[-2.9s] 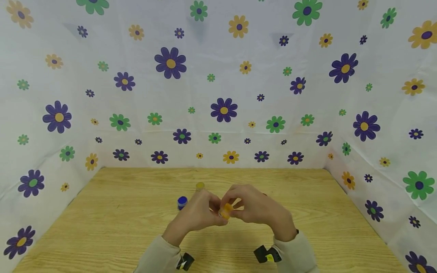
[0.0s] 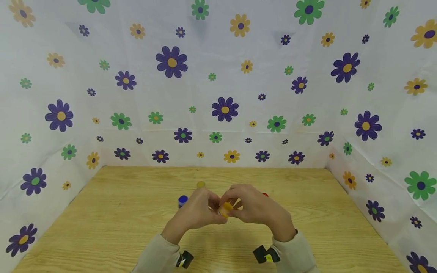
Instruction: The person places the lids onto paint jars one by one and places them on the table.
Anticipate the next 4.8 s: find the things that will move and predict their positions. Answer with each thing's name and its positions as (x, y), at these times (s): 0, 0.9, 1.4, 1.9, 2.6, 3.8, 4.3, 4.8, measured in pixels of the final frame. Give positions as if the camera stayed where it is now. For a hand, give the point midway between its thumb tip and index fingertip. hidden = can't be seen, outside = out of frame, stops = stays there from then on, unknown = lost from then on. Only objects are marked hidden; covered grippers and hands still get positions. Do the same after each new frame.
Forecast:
orange-yellow paint jar: (223, 212) (222, 211) (215, 207) (214, 207) (221, 206) (220, 203) hidden hidden
orange-yellow jar lid: (227, 207) (227, 206) (217, 203) (216, 204) (221, 201) (220, 200) hidden hidden
red paint jar: hidden hidden (246, 199) (246, 199) (246, 199) (249, 197) (247, 193) (233, 197)
left hand: (219, 211) (220, 211) (212, 205) (210, 205) (216, 202) (241, 196) (240, 192) (228, 197)
right hand: (216, 205) (216, 204) (222, 190) (229, 187) (239, 188) (247, 183) (254, 184) (249, 191)

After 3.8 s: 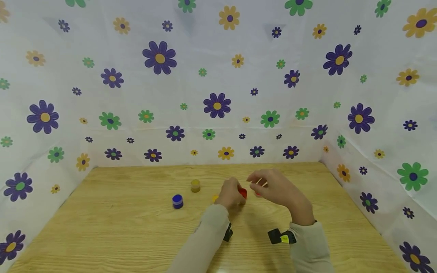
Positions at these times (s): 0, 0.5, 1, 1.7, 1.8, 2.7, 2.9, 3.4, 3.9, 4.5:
red paint jar: (242, 195) (240, 191) (225, 196) (221, 204) (221, 205) (222, 207) (222, 208) stops
red jar lid: (258, 193) (258, 193) (256, 191) (248, 192) (244, 193) (229, 198) (229, 199) (228, 201) (228, 203) (228, 205)
left hand: (235, 193) (234, 189) (222, 195) (219, 204) (219, 205) (220, 205) (220, 206) stops
right hand: (241, 181) (248, 181) (244, 188) (236, 191) (232, 191) (220, 198) (219, 199) stops

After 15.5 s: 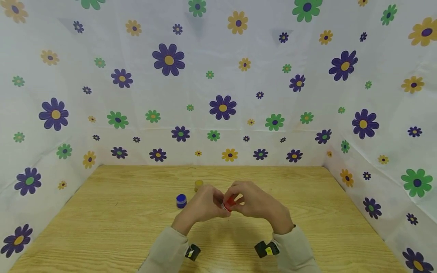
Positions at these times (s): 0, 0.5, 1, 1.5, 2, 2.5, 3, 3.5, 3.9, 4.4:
red paint jar: (227, 206) (227, 205) (226, 206) (227, 205) (228, 205) (226, 203) (227, 203) (234, 202) (240, 201) (242, 202)
red jar lid: (230, 202) (231, 202) (229, 202) (230, 202) (231, 202) (230, 199) (230, 201) (236, 200) (241, 198) (242, 199)
left hand: (223, 206) (223, 206) (222, 206) (223, 207) (224, 206) (223, 203) (225, 203) (230, 201) (234, 201) (233, 200)
right hand: (219, 202) (218, 199) (218, 202) (219, 201) (219, 200) (219, 197) (222, 194) (231, 184) stops

